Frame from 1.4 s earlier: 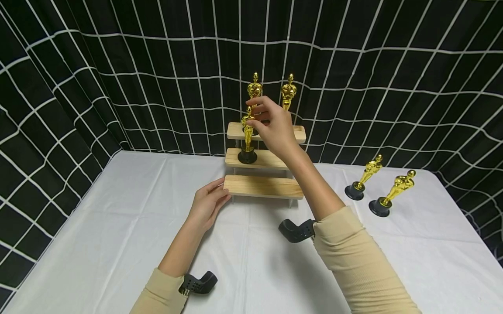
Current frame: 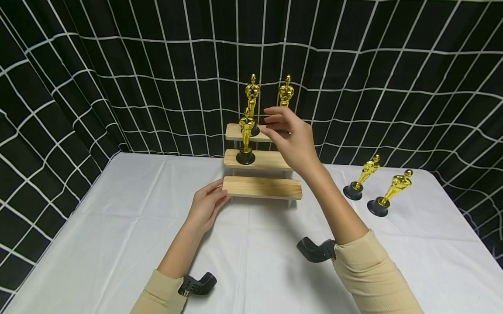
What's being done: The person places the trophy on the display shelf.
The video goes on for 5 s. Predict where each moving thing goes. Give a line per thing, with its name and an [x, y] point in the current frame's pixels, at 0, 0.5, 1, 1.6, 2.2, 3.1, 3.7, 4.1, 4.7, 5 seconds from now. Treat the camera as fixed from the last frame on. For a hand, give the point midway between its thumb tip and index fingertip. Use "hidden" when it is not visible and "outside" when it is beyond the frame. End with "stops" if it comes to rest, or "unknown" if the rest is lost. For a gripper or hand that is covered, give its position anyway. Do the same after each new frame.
gold statuette trophy with black base: [391, 192] [391, 192] [391, 192] [391, 192] [391, 192] [391, 192] [392, 193] [388, 193] [369, 186] [358, 179]
right hand: [273, 124] [295, 131] [326, 142] [360, 155] [397, 167] [403, 175] [400, 173] [398, 172] [378, 165] [368, 157]

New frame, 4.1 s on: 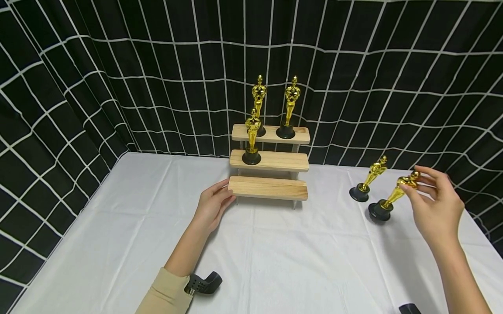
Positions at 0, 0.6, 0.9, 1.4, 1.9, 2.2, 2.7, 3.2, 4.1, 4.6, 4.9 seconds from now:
gold statuette trophy with black base: [395, 194] [376, 187] [365, 181] [348, 163] [327, 149] [313, 143] [296, 138] [287, 139] stops
right hand: [405, 174] [385, 166] [375, 158] [357, 143] [337, 130] [325, 124] [305, 119] [296, 121] [317, 129] [339, 144] [350, 152]

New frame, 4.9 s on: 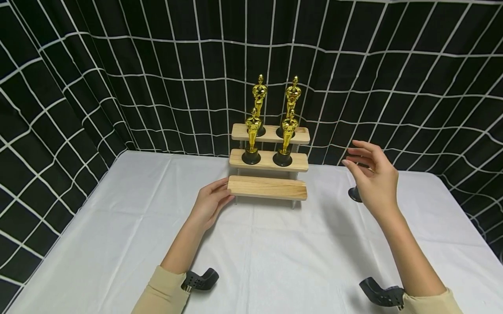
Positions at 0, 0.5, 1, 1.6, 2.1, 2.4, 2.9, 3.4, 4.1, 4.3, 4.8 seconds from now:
gold statuette trophy with black base: [370, 178] [370, 178] [370, 178] [369, 179] [368, 179] [366, 179] [361, 179] [355, 182] [338, 174] [332, 172] [315, 168]
right hand: [350, 152] [366, 163] [380, 168] [381, 164] [377, 160] [376, 160] [370, 160] [365, 161] [349, 154] [343, 152] [326, 148]

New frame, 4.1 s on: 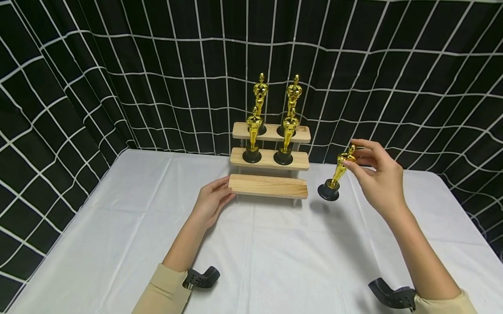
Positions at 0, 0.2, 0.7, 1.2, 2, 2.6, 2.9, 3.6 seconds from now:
gold statuette trophy with black base: [339, 173] [333, 171] [316, 166] [297, 164] [272, 161] [257, 163] [254, 165] [252, 164]
right hand: [350, 153] [344, 150] [327, 146] [308, 144] [284, 142] [269, 144] [265, 146] [265, 147]

